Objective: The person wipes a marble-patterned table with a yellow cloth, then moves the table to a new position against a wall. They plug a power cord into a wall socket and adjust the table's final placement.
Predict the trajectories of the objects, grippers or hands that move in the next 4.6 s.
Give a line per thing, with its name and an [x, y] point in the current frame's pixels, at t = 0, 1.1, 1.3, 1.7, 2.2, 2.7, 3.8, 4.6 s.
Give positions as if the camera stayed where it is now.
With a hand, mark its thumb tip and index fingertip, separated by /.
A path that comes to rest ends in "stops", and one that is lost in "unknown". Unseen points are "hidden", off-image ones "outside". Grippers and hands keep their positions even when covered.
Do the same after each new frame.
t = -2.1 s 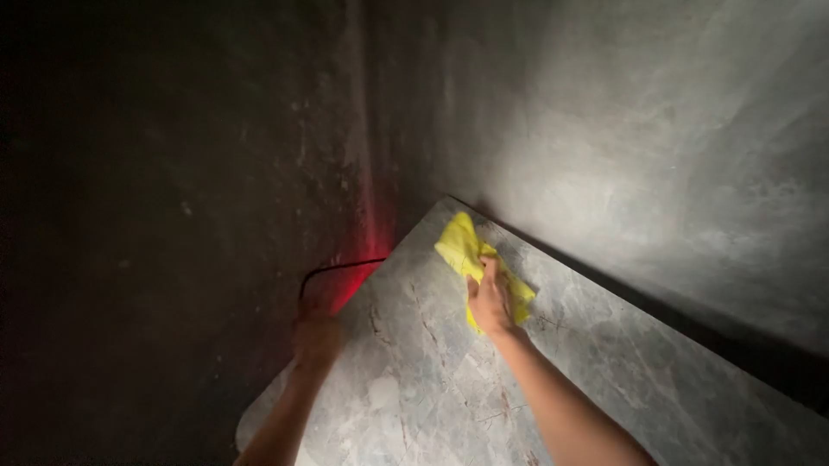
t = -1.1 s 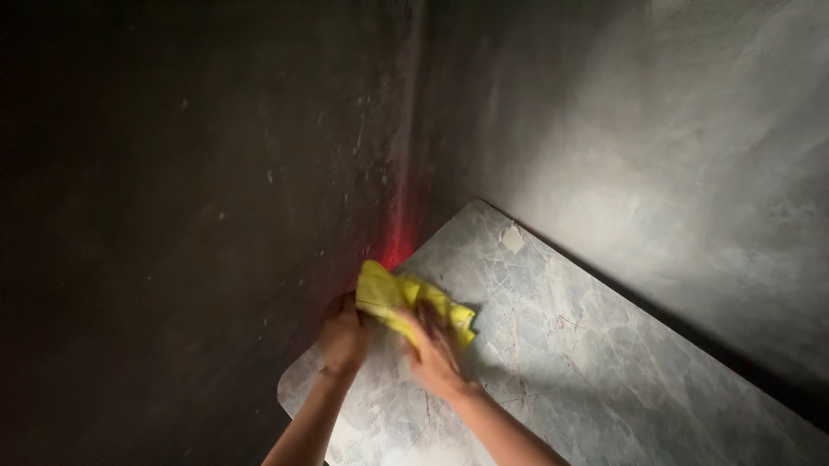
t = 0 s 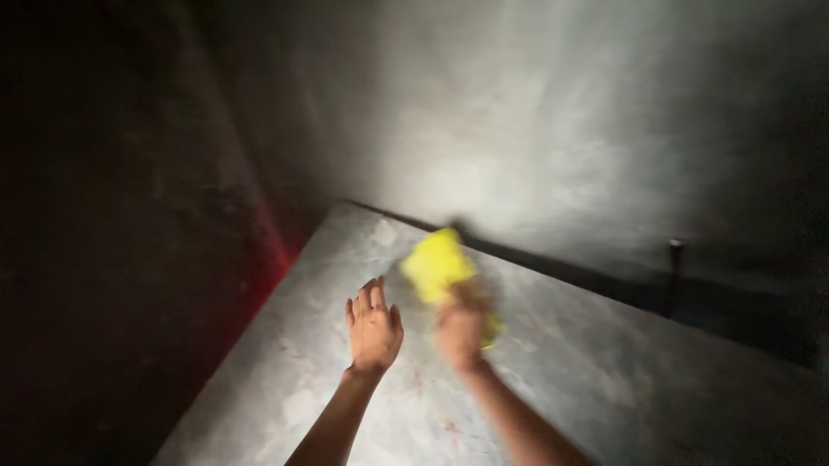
yellow cloth: [447, 277] [637, 365] [491, 365] [463, 366] [469, 385] [538, 388] [684, 366] [772, 321]
small white wire tie: hidden hidden outside [568, 448] hidden hidden hidden [550, 234]
left hand: [394, 308]/[380, 277] [460, 325]/[454, 299] [476, 335]/[474, 309] [570, 458]/[556, 448] [493, 410]/[517, 380] [456, 371]/[462, 345] [495, 310]/[498, 285] [546, 246]/[555, 226]
right hand: [446, 304]/[450, 283] [614, 379]/[644, 359] [472, 370]/[491, 348] [442, 401]/[461, 359] [456, 418]/[458, 391] [536, 407]/[537, 413] [663, 376]/[678, 359] [753, 319]/[783, 323]

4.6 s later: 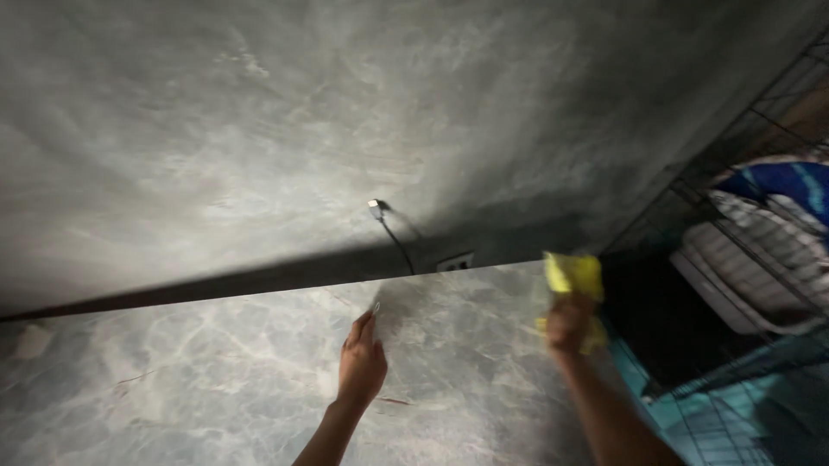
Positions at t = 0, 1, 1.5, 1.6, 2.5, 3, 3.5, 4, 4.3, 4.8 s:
yellow cloth: [573, 293] [574, 430] outside outside outside outside outside outside outside outside
small white wire tie: [376, 308] hidden hidden hidden outside outside outside outside outside hidden
left hand: [375, 342]/[373, 315] outside/[395, 439] outside outside outside outside outside outside outside outside
right hand: [561, 296]/[579, 291] outside/[579, 447] outside outside outside outside outside outside outside outside

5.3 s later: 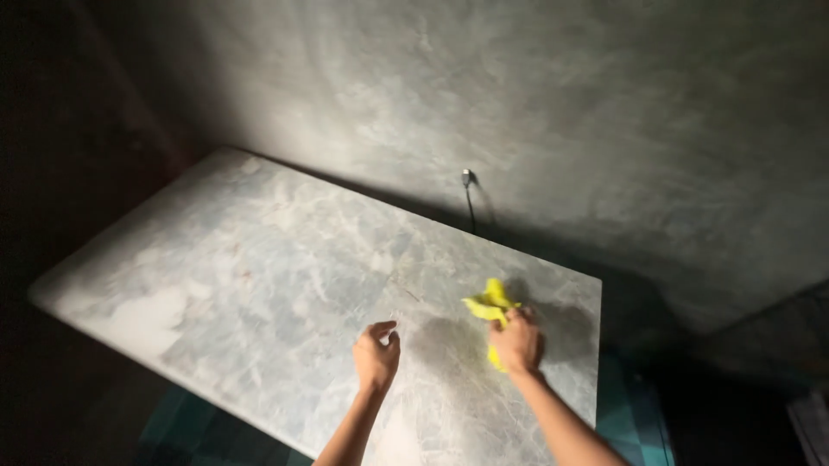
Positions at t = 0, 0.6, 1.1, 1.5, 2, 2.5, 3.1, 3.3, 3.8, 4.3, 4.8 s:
yellow cloth: [495, 315] [319, 400] outside outside hidden hidden hidden hidden hidden hidden hidden
small white wire tie: hidden [272, 408] outside outside outside hidden hidden hidden hidden hidden hidden
left hand: [392, 334]/[391, 323] [279, 421]/[273, 416] outside outside unknown
right hand: [496, 320]/[508, 318] [341, 377]/[319, 380] outside outside outside unknown

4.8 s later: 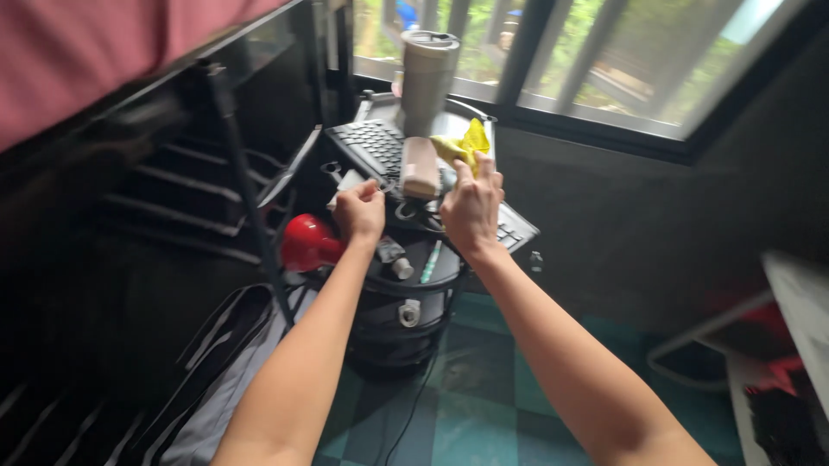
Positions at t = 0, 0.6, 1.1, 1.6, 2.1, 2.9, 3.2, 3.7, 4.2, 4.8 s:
yellow cloth: [466, 150] [451, 159] [453, 158] [447, 163] [378, 205] hidden hidden hidden hidden hidden
marble-patterned table: [803, 330] [803, 330] [803, 330] [803, 330] [803, 330] [803, 330] [803, 330] outside outside outside
left hand: [378, 190]/[372, 183] [389, 192]/[380, 167] [389, 176]/[360, 155] [388, 175]/[388, 169] [460, 208]/[459, 204] outside outside outside outside outside
right hand: [460, 188]/[460, 160] [438, 181]/[449, 172] [444, 188]/[457, 167] [456, 194]/[463, 177] [556, 238]/[560, 229] outside outside outside outside outside

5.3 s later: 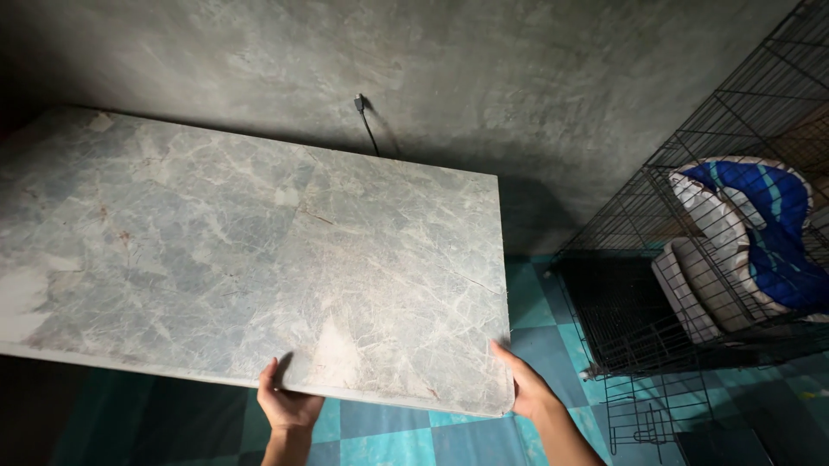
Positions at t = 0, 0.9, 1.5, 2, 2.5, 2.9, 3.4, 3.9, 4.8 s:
marble-patterned table: [240, 252] [271, 249] [293, 243] [316, 260] [299, 270] [335, 218] [345, 196] [344, 203] [341, 210]
left hand: [270, 361]/[293, 348] [304, 355]/[339, 344] [391, 342]/[394, 361] [416, 351]/[418, 366] [407, 363]/[421, 387] [384, 350]/[389, 376] [383, 326]/[379, 353] [384, 322]/[379, 337] [375, 325]/[378, 351]
right hand: [494, 346]/[484, 352] [505, 335]/[497, 341] [493, 309]/[495, 301] [502, 252]/[492, 256] [486, 218]/[475, 231] [467, 206]/[461, 217] [445, 201]/[438, 205] [441, 193]/[430, 196] [443, 186]/[436, 187]

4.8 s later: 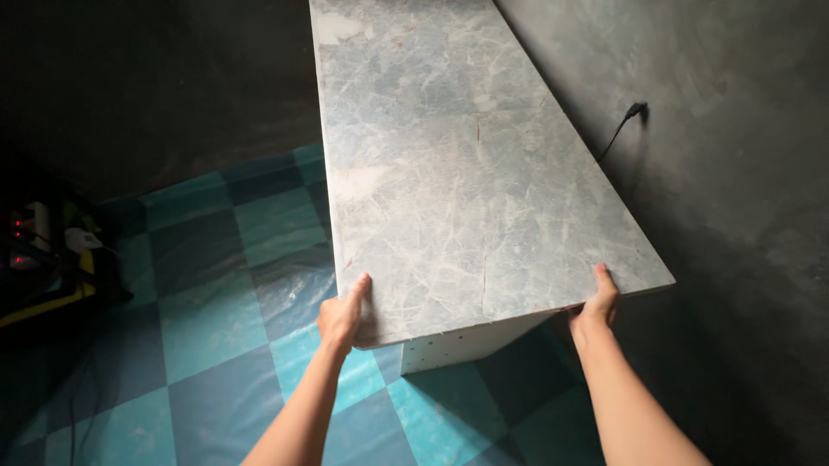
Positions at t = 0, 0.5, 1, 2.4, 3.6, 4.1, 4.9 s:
marble-patterned table: [443, 136] [446, 129] [443, 134] [453, 145] [426, 152] stops
left hand: [366, 278]/[352, 304] [365, 273]/[347, 303] [367, 282]/[351, 307] [372, 297]/[354, 322] [586, 310]/[587, 304] [636, 278]/[638, 274] [638, 243]/[632, 233]
right hand: [601, 264]/[595, 262] [598, 266]/[592, 266] [602, 268]/[596, 265] [611, 292]/[605, 291] [667, 345]/[672, 335] [672, 317]/[673, 313] [631, 283]/[624, 281]

